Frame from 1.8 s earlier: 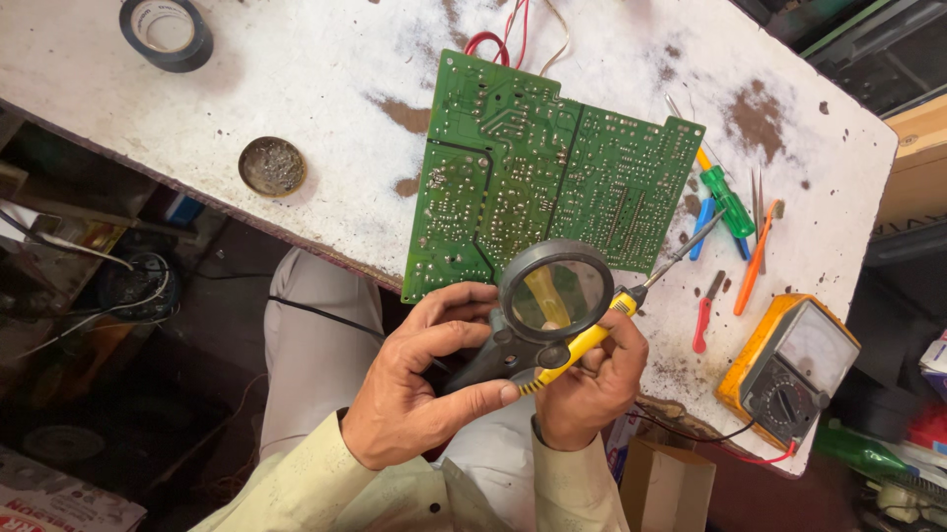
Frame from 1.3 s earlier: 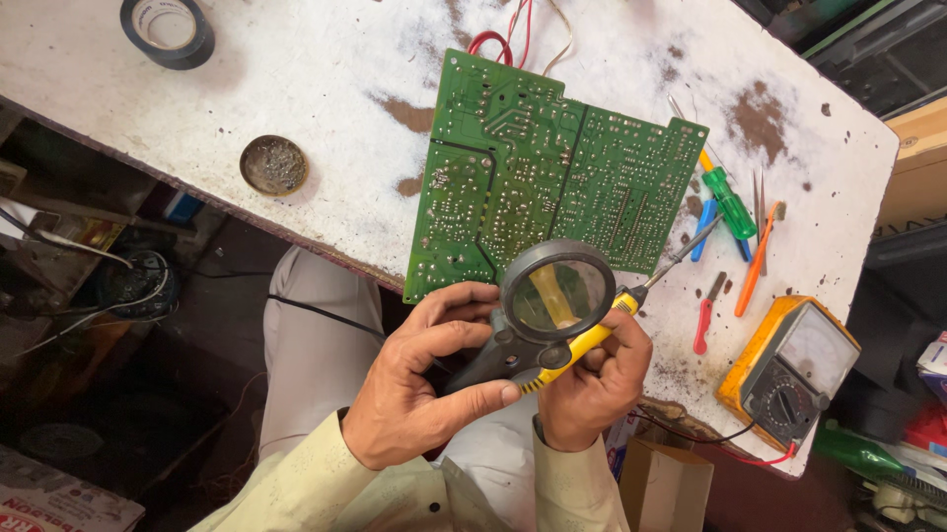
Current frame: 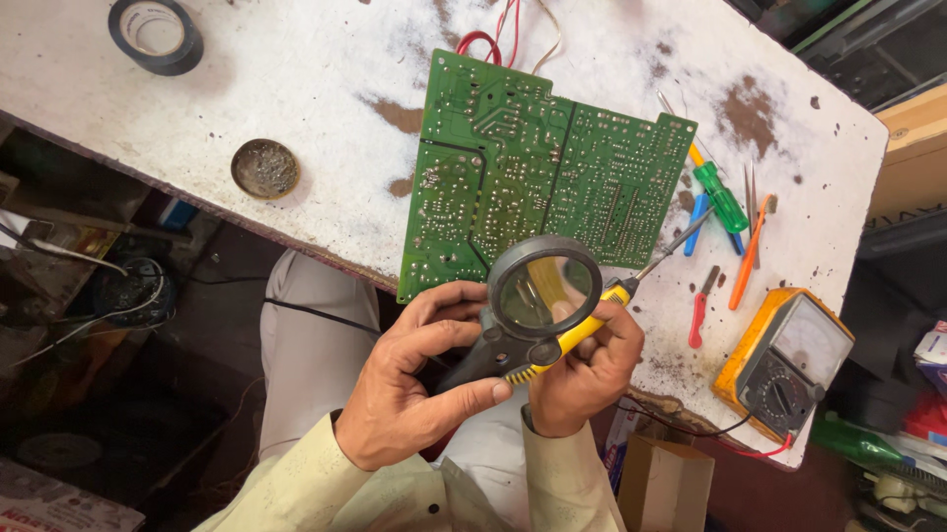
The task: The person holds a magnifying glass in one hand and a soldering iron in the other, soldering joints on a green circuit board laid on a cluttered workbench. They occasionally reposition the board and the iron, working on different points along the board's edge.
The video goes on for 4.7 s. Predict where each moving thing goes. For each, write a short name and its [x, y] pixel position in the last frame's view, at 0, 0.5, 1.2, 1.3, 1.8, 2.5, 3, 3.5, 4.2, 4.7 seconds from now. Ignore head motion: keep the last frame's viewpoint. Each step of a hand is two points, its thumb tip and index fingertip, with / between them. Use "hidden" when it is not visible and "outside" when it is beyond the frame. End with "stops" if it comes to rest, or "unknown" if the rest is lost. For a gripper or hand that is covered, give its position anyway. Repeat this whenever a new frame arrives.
yellow soldering iron: [610, 300] [603, 301] [728, 354] [734, 373] [633, 398] [616, 382] [621, 386] [610, 380] [613, 383] [626, 385]
small yellow screwdriver: [547, 284] [537, 286] [668, 315] [653, 327] stops
right hand: [556, 315]/[597, 308] [536, 316]/[581, 306] [683, 338]/[710, 349] [709, 363]/[725, 364] [646, 412]/[655, 386] [625, 394]/[627, 370] [635, 398]/[635, 373] [621, 392]/[621, 369] [627, 396]/[627, 372] [639, 394]/[639, 371]

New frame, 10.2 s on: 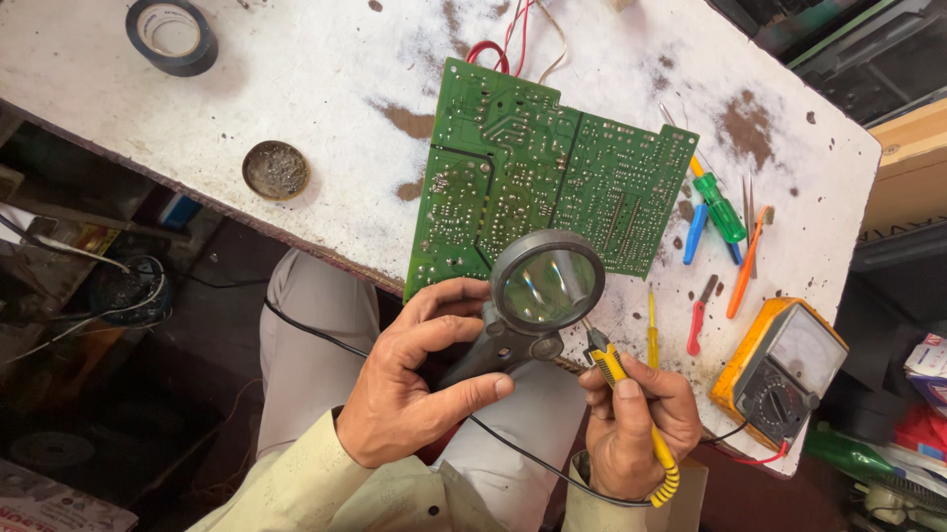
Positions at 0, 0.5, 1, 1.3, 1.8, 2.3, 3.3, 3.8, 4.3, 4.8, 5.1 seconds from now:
black magnifying glass: [524, 307] [525, 308] [526, 308] [527, 308] [501, 307] [521, 303] [529, 305] [525, 304] [525, 303] [529, 300] [538, 299]
yellow soldering iron: [617, 375] [617, 376] [617, 371] [621, 373] [698, 374] [693, 352] [628, 298] [615, 288] [611, 286] [711, 361] [729, 366]
small yellow screwdriver: [653, 331] [653, 331] [653, 331] [653, 331] [653, 331] [641, 315] [571, 276] [553, 276] [548, 276] [671, 321] [662, 334]
left hand: [507, 394]/[496, 340] [507, 394]/[498, 342] [508, 394]/[498, 342] [507, 394]/[497, 341] [481, 388]/[472, 332] [498, 388]/[492, 338] [508, 391]/[501, 337] [507, 390]/[501, 337] [507, 390]/[499, 339] [511, 385]/[504, 336] [520, 383]/[511, 333]
right hand: [629, 384]/[628, 365] [629, 386]/[629, 366] [629, 382]/[629, 363] [637, 386]/[638, 366] [689, 382]/[689, 363] [629, 343]/[664, 344] [569, 301]/[601, 295] [555, 303]/[591, 293] [553, 307]/[586, 293] [660, 341]/[688, 345] [694, 360]/[706, 355]

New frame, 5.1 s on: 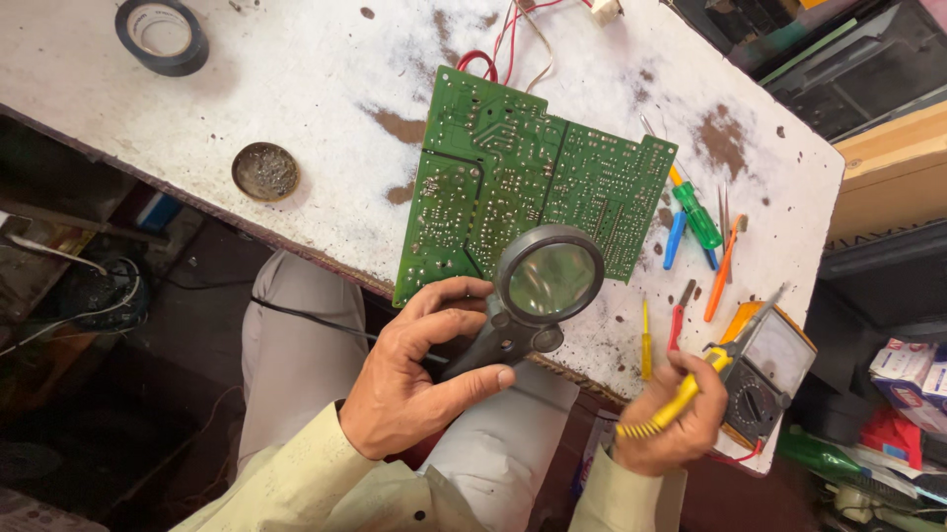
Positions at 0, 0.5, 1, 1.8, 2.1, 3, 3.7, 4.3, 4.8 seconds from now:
yellow soldering iron: [707, 368] [638, 397] [618, 389] [702, 363] [644, 312] [625, 302] [629, 308] [618, 302] [619, 298]
small yellow screwdriver: [645, 340] [645, 340] [645, 340] [638, 318] [572, 269] [554, 278] [560, 279] [542, 275] [543, 275]
right hand: [674, 362]/[686, 357] [654, 412]/[657, 384] [631, 403]/[640, 372] [623, 344]/[660, 347] [571, 315]/[608, 309] [547, 309]/[586, 306] [538, 311]/[585, 310] [534, 303]/[578, 304] [539, 302]/[579, 301]

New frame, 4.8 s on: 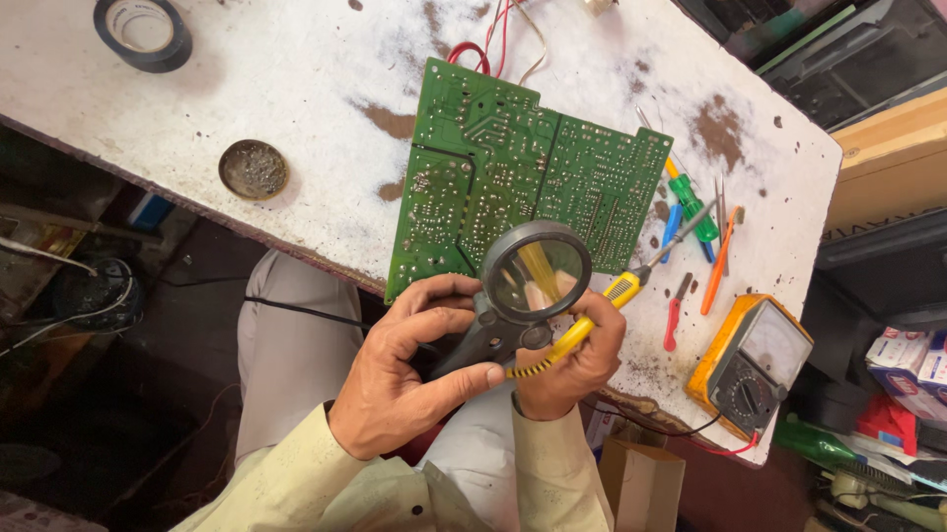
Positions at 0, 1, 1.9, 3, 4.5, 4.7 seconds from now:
yellow soldering iron: [616, 293] [622, 294] [616, 292] [728, 370] [603, 366] [603, 366]
small yellow screwdriver: [539, 270] [555, 268] [547, 275] [644, 324] stops
right hand: [535, 297]/[575, 296] [550, 299]/[583, 301] [546, 311]/[575, 307] [682, 350]/[700, 352] [618, 375]/[620, 359] [620, 375]/[620, 359]

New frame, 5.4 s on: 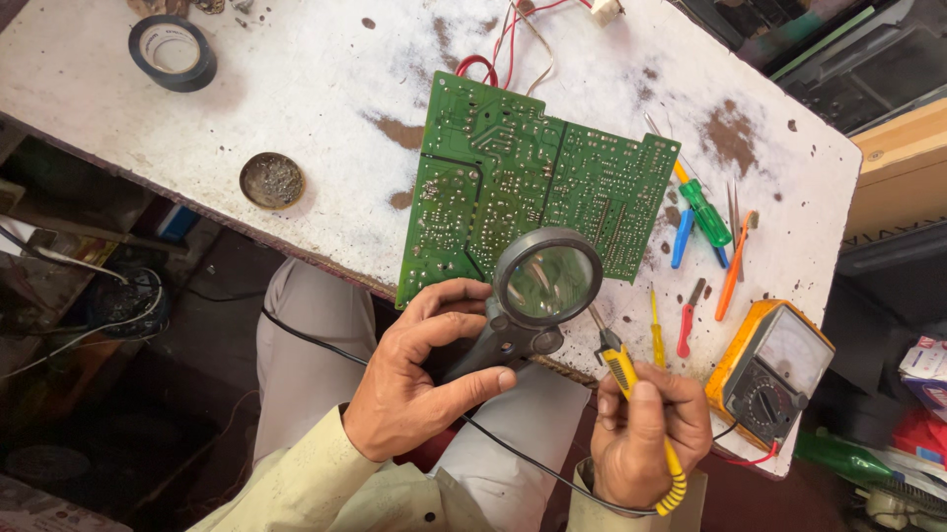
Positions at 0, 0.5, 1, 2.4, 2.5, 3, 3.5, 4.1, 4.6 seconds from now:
yellow soldering iron: [626, 378] [596, 373] [595, 373] [600, 375] [596, 374] [602, 376] [608, 378] [596, 377] [588, 377]
right hand: [641, 389]/[643, 378] [598, 384]/[613, 373] [596, 383]/[610, 375] [603, 384]/[615, 375] [603, 385]/[615, 376] [612, 384]/[618, 376] [618, 385]/[622, 378] [608, 384]/[612, 377] [592, 387]/[605, 381]

